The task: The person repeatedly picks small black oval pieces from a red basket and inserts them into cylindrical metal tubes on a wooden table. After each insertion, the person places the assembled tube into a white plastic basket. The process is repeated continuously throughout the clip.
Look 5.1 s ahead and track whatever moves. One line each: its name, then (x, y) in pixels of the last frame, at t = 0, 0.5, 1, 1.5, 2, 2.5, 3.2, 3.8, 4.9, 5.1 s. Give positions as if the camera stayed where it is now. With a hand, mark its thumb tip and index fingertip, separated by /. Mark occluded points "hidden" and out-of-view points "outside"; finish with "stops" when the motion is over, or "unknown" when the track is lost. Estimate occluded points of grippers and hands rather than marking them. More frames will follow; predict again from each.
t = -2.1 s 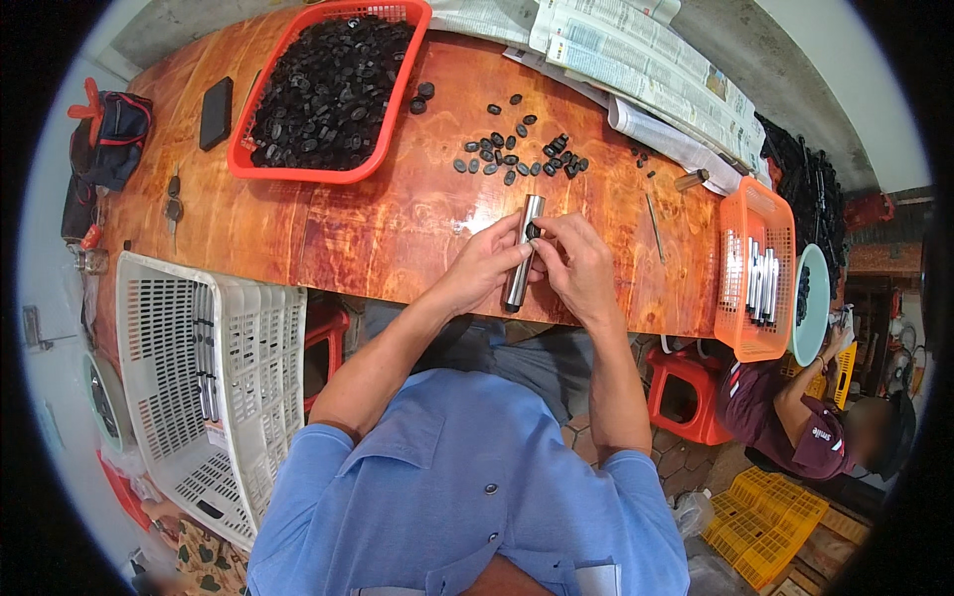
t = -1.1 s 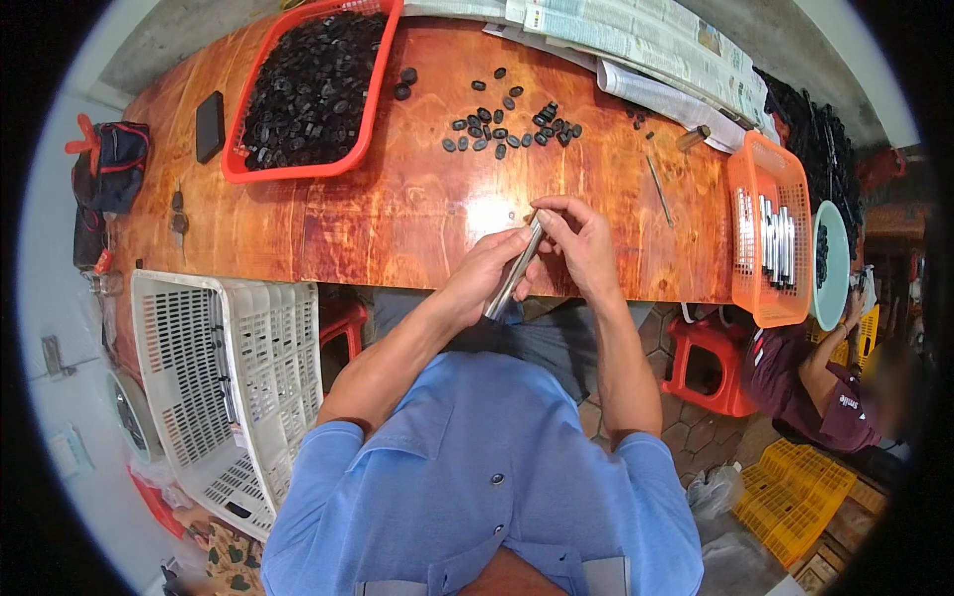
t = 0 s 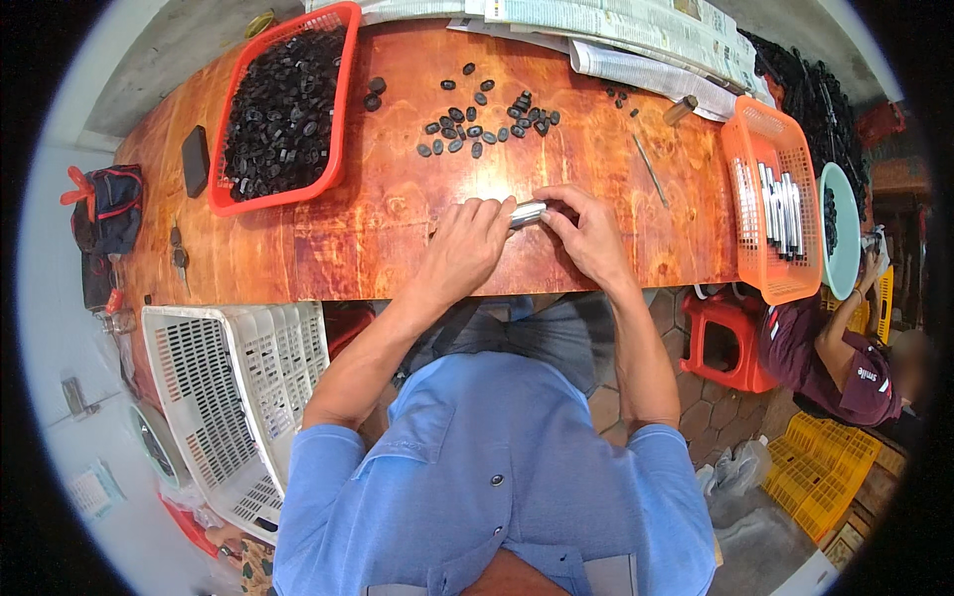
silver metal tube: (499, 222) (503, 230) (503, 231) (507, 235) (507, 233) (490, 238) (509, 229) (481, 250) (499, 231) (458, 237)
left hand: (505, 237)/(511, 202) (509, 241)/(514, 213) (514, 244)/(518, 213) (512, 253)/(514, 220) (515, 245)/(516, 215) (498, 225)/(511, 217) (518, 247)/(520, 206) (490, 227)/(488, 184) (497, 244)/(481, 211) (455, 264)/(441, 245)
right hand: (548, 218)/(541, 198) (551, 229)/(548, 212) (529, 187)/(541, 180) (529, 175)/(542, 161) (530, 171)/(540, 155) (556, 158)/(557, 153) (545, 156)/(550, 153) (494, 277)/(499, 239) (475, 255)/(482, 247) (451, 271)/(453, 239)

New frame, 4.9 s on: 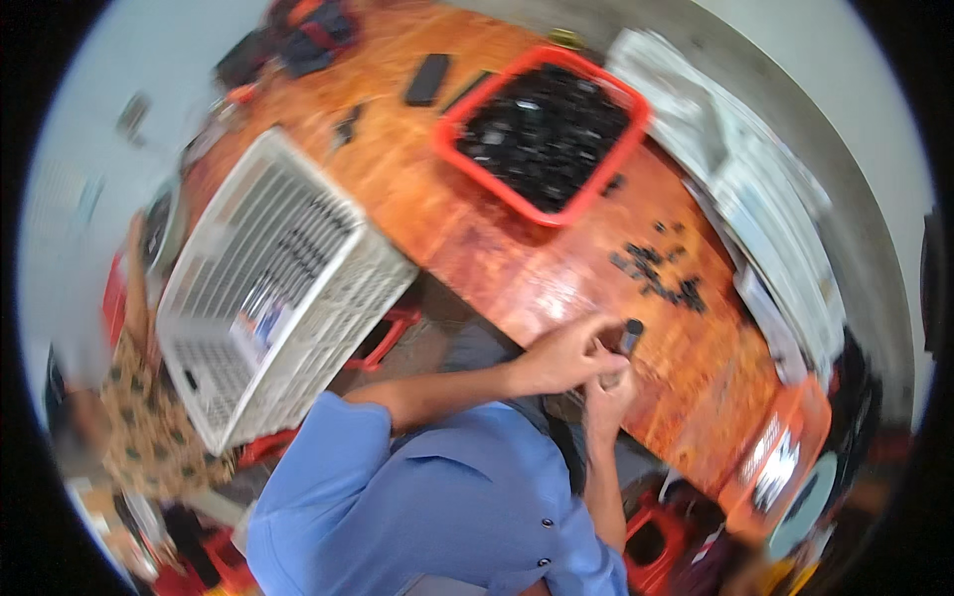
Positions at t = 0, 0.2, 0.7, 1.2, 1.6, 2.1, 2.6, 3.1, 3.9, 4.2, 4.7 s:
silver metal tube: (620, 355) (599, 338) (213, 225) (270, 305) (263, 295) (266, 298) (264, 298) (264, 295) (264, 298) hidden hidden
left hand: (619, 364)/(622, 333) (593, 356)/(589, 335) (227, 231)/(213, 218) (274, 323)/(274, 320) (273, 307)/(269, 302) (276, 304)/(269, 295) (278, 304)/(264, 299) (279, 303)/(263, 294) (270, 305)/(268, 301) (262, 305)/(257, 289) (217, 266)/(212, 255)
right hand: (589, 356)/(595, 354) (566, 352)/(583, 332) (510, 307)/(518, 276) (515, 307)/(522, 289) (521, 307)/(529, 289) (524, 306)/(529, 289) (524, 307)/(531, 290) (522, 305)/(529, 289) (515, 309)/(520, 291) (500, 312)/(507, 294) (487, 310)/(498, 294)

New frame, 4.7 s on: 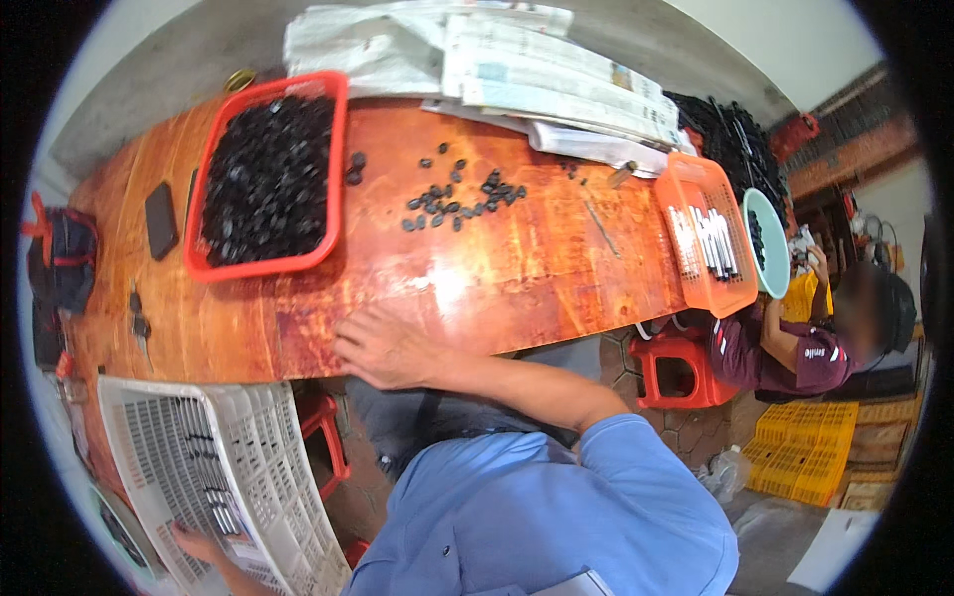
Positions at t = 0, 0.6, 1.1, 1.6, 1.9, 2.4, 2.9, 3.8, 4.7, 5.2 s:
silver metal tube: hidden hidden (725, 243) (722, 238) (712, 217) (470, 257) stops
left hand: (181, 521)/(171, 516) (133, 410)/(115, 392) (469, 285)/(475, 274) (462, 288)/(462, 283) (474, 284)/(473, 271) (471, 251)/(475, 240) (470, 257)/(471, 235) stops
right hand: (353, 367)/(346, 348) (690, 241)/(694, 233) (726, 253)/(728, 249) (720, 251)/(725, 249) (704, 241)/(707, 229) (499, 272)/(499, 262) (519, 203)/(521, 195) (514, 220)/(515, 205) (567, 226)/(561, 217) (504, 224)/(504, 211)

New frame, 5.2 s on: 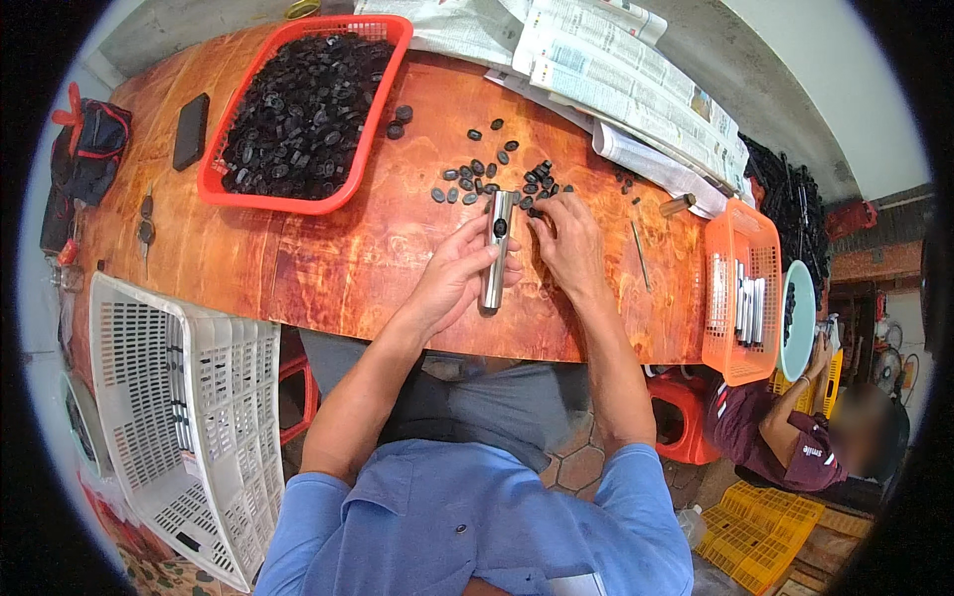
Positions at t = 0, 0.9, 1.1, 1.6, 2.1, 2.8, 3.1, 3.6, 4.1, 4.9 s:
silver metal tube: (496, 250) (496, 251) (498, 251) (498, 252) (494, 252) (496, 252) (497, 252) (500, 256) (490, 261) (522, 330)
black oval piece: (535, 213) (544, 227) (547, 228) (549, 231) (549, 231) (550, 231) (553, 230) (507, 235) hidden hidden
left hand: (494, 243)/(501, 216) (495, 243)/(501, 215) (497, 243)/(503, 217) (496, 244)/(503, 217) (494, 244)/(501, 219) (495, 244)/(502, 218) (495, 242)/(505, 218) (495, 242)/(511, 216) (490, 242)/(504, 226) (513, 347)/(525, 333)
right hand: (540, 221)/(542, 207) (558, 239)/(548, 218) (554, 238)/(547, 220) (585, 227)/(587, 202) (668, 206)/(651, 194) (557, 243)/(555, 220) (556, 239)/(558, 222) (516, 251)/(521, 231) (507, 261)/(514, 235) (533, 339)/(545, 280)

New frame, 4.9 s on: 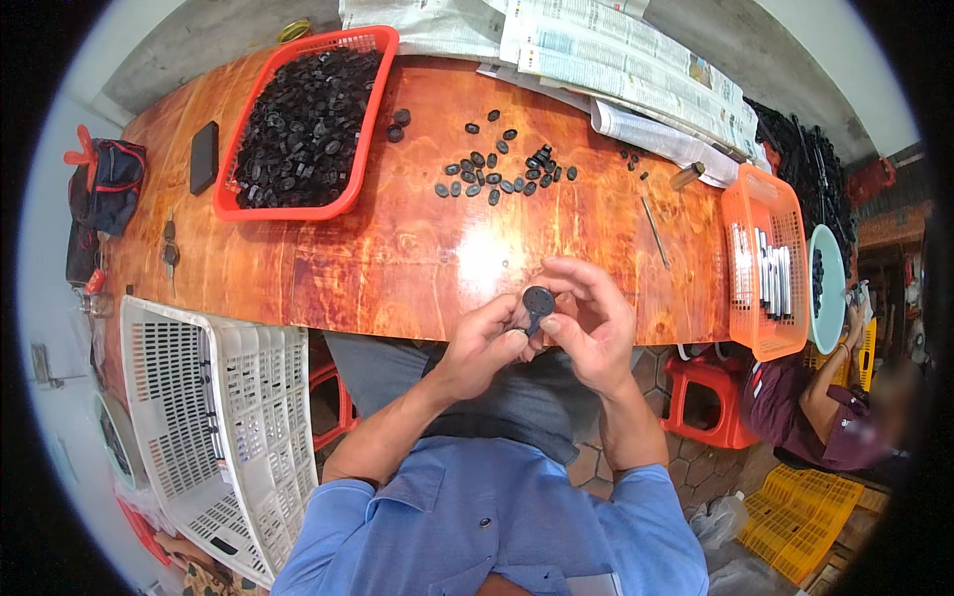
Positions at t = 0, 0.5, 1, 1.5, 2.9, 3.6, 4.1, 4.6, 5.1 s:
silver metal tube: (531, 314) (532, 316) (530, 325) (493, 274) (497, 285) (499, 290) (325, 298) (248, 357) (276, 341)
black oval piece: hidden hidden (538, 324) hidden hidden hidden hidden (249, 346) hidden
left hand: (523, 333)/(537, 319) (532, 323)/(540, 323) (531, 335)/(539, 315) (497, 286)/(510, 253) (502, 299)/(506, 270) (502, 305)/(505, 272) (330, 301)/(321, 277) (234, 358)/(240, 339) (258, 327)/(271, 306)
right hand: (541, 322)/(548, 261) (546, 302)/(547, 255) (556, 296)/(554, 255) (542, 267)/(536, 255) (515, 230)/(527, 208) (514, 236)/(528, 208) (471, 363)/(507, 299) (370, 424)/(371, 418) (501, 389)/(510, 386)

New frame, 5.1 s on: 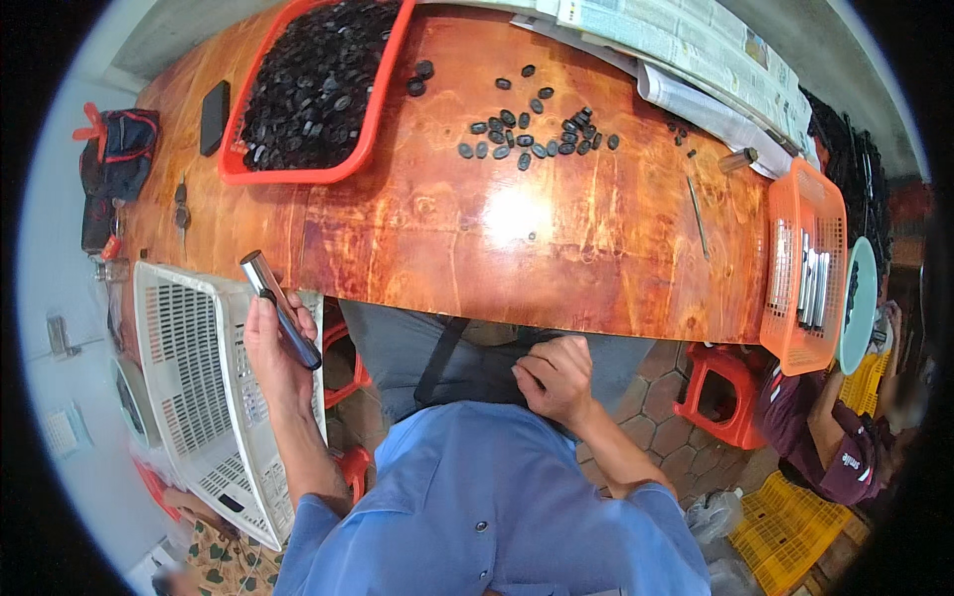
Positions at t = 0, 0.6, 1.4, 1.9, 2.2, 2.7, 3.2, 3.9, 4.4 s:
silver metal tube: (282, 310) (327, 316) (186, 401) (240, 409) (247, 396) (247, 396) (249, 395) hidden hidden
left hand: (262, 297)/(278, 273) (316, 305)/(327, 282) (191, 395)/(176, 380) (249, 411)/(238, 404) (259, 399)/(250, 393) (258, 398)/(253, 399) (260, 397)/(256, 398) (208, 380)/(201, 375) (151, 347)/(138, 340)
right hand: (517, 368)/(527, 366) (514, 371)/(521, 364) (465, 291)/(457, 279) (460, 253)/(451, 238) (474, 249)/(464, 234) (470, 246)/(460, 233) (468, 250)/(454, 236) (440, 277)/(432, 261) (627, 275)/(635, 265)

